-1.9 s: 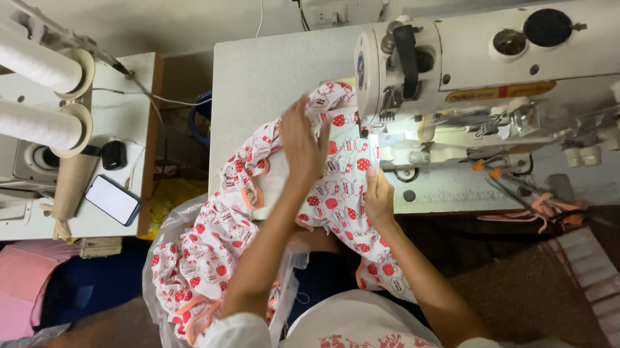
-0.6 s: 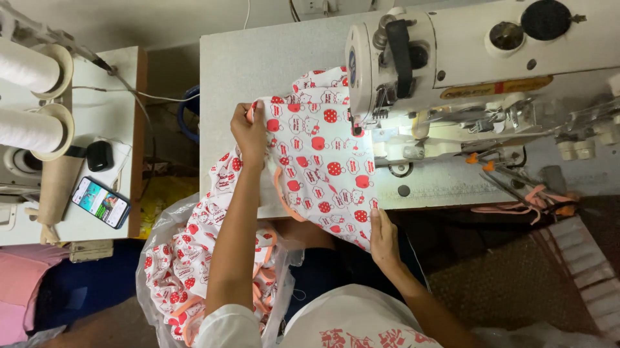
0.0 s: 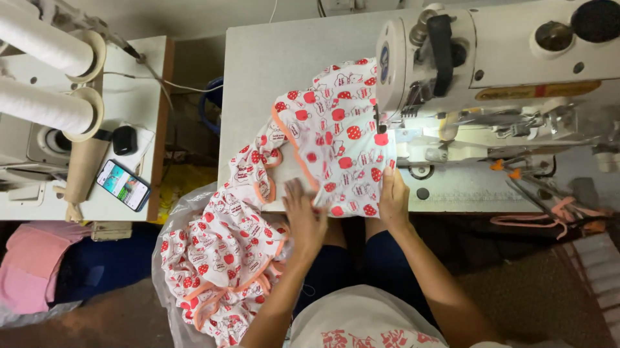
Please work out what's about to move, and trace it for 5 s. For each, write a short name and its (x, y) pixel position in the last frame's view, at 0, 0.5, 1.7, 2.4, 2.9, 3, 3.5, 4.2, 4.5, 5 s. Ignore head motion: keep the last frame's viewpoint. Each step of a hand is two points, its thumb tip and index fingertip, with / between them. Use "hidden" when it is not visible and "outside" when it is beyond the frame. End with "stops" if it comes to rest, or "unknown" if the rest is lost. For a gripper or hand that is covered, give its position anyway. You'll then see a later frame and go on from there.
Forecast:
strawberry-print fabric piece with peach trim: (339, 143) (335, 147) (299, 125) stops
strawberry-print fabric piece with peach trim: hidden hidden (403, 238) (392, 242) (386, 245) (383, 234) (397, 232) (371, 197) (377, 205) (375, 225)
left hand: (329, 205)/(308, 194) (286, 163)/(284, 171) (258, 131)/(237, 119) (198, 176)/(188, 171) (367, 168)/(362, 150) (338, 174)/(338, 164) (400, 207)/(383, 196) (344, 128)/(344, 128) (344, 132)/(342, 131) (349, 159)/(347, 160)
right hand: (391, 168)/(384, 183) (397, 268)/(396, 269) (404, 186)/(394, 186) unknown

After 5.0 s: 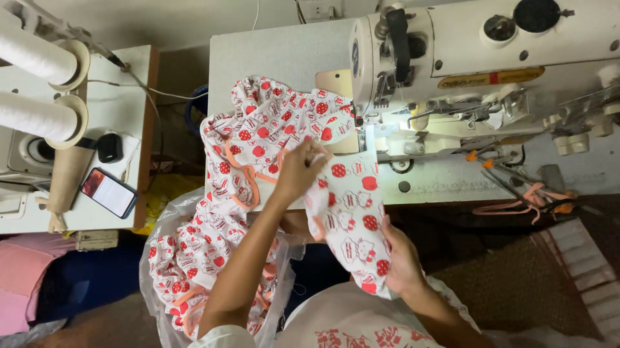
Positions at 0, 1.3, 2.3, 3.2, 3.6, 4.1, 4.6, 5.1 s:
strawberry-print fabric piece with peach trim: (354, 217) (335, 165) (318, 163) (317, 136) (314, 136) (311, 116) (301, 104) (296, 100)
strawberry-print fabric piece with peach trim: hidden hidden (419, 270) (419, 270) (419, 270) (419, 270) (401, 228) (347, 222)
left hand: (326, 156)/(325, 158) (306, 133)/(291, 121) (271, 121)/(269, 132) (289, 203)/(287, 207) (273, 169)/(274, 180) (267, 125)/(265, 140) (254, 116)/(230, 103) (318, 170)/(309, 165)
right hand: (386, 219)/(358, 211) (371, 162)/(364, 176) (377, 211)/(372, 225) (372, 164)/(366, 177) (382, 240)/(379, 259) (371, 200)/(367, 218) (409, 239)/(411, 242) (415, 309)/(411, 278)

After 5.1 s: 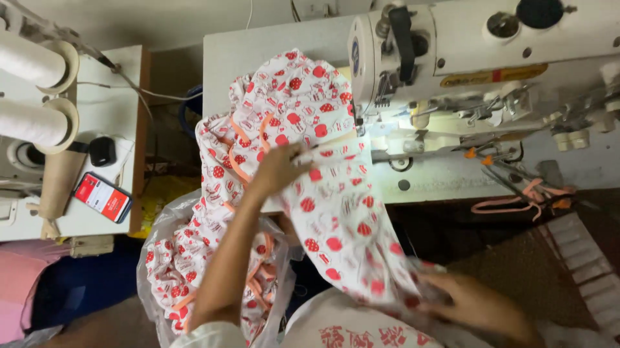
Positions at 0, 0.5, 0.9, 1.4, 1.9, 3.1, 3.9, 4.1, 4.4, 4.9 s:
strawberry-print fabric piece with peach trim: (349, 222) (349, 211) (348, 214) (341, 183) (331, 155) (324, 168) (314, 148) (322, 156) (319, 143) (312, 126)
left hand: (316, 168)/(306, 163) (311, 132)/(316, 133) (322, 154)/(315, 154) (315, 115)/(305, 120) (292, 81)/(292, 85) (280, 150)/(277, 153) (297, 203)/(293, 198) (277, 192)/(280, 195) (270, 163)/(270, 170) (262, 119)/(263, 126)
right hand: (417, 307)/(413, 275) (379, 174)/(379, 192) (385, 222)/(372, 231) (373, 193)/(368, 211) (365, 167)/(360, 184) (375, 186)/(367, 203) (368, 161)/(361, 176) (376, 189)/(369, 204) (375, 226)/(372, 240) (369, 175)/(365, 194)

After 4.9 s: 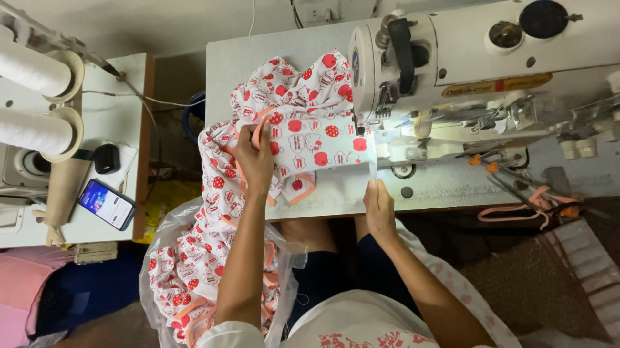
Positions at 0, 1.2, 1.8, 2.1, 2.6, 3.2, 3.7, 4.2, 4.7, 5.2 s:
strawberry-print fabric piece with peach trim: (315, 130) (312, 115) (312, 115) (312, 115) (312, 115) (312, 115) (312, 115) (312, 115) hidden hidden
strawberry-print fabric piece with peach trim: (450, 280) (383, 235) (348, 201) (356, 222) (353, 200) (340, 170) (344, 189) (334, 178) (332, 156) (329, 148)
left hand: (265, 124)/(266, 130) (321, 166)/(353, 194) (320, 134)/(315, 131) (334, 166)/(327, 159) (330, 130)/(322, 130) (319, 75)/(311, 71) (290, 185)/(289, 192) (286, 139)/(284, 146) (282, 97)/(280, 106) (307, 207)/(307, 209)
right hand: (374, 180)/(369, 199) (335, 320)/(327, 313) (386, 182)/(383, 193) (384, 227)/(370, 230) (381, 194)/(377, 212) (375, 178)/(373, 195) (383, 179)/(374, 195) (384, 214)/(376, 228) (378, 191)/(374, 208) (378, 162)/(370, 177)

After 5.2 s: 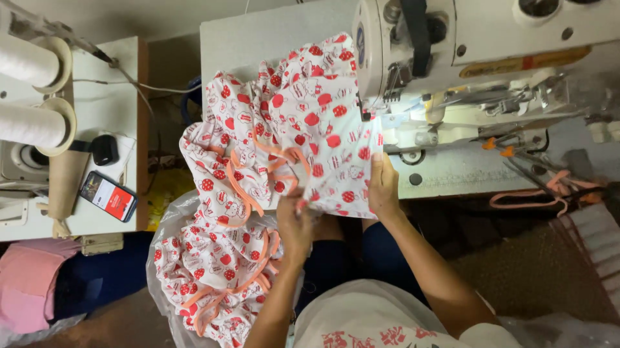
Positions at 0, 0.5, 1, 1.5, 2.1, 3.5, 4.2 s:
strawberry-print fabric piece with peach trim: (327, 140) (327, 142) (320, 115) (311, 98) (311, 119) (293, 92) (293, 92)
strawberry-print fabric piece with peach trim: hidden (450, 293) (450, 293) (442, 250) (487, 315) (399, 296) (372, 261)
left hand: (306, 201)/(306, 203) (283, 165)/(284, 165) (277, 119)/(276, 126) (297, 99)/(268, 87) (322, 182)/(324, 180) (294, 178)/(296, 180) (294, 140)/(293, 141)
right hand: (380, 154)/(371, 168) (389, 241)/(387, 258) (382, 192)/(376, 213) (411, 172)/(403, 160) (440, 213)/(433, 205) (399, 316)/(395, 300) (376, 239)/(372, 235)

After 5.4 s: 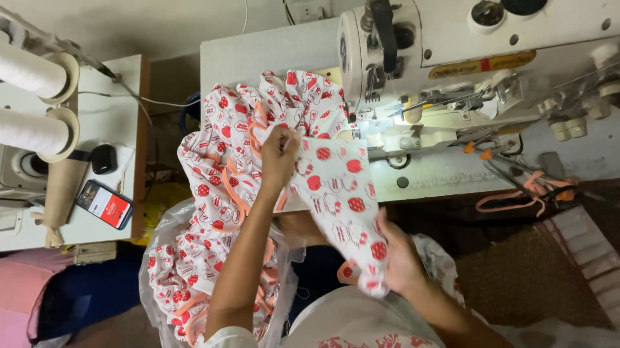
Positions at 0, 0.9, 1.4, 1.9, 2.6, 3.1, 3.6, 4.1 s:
strawberry-print fabric piece with peach trim: (341, 203) (339, 196) (332, 175) (326, 184) (316, 164) (317, 160) (322, 168) (314, 138)
left hand: (298, 136)/(294, 143) (308, 124)/(296, 129) (317, 155)/(279, 129) (277, 176)/(278, 182) (267, 114)/(267, 122) (309, 207)/(296, 203) (275, 182)/(271, 185) (267, 133)/(266, 142)
right hand: (383, 214)/(351, 207) (370, 195)/(367, 212) (364, 159)/(360, 175) (376, 185)/(369, 201) (368, 188)/(365, 202) (364, 162)/(359, 175) (385, 217)/(378, 237) (377, 219)/(375, 238)

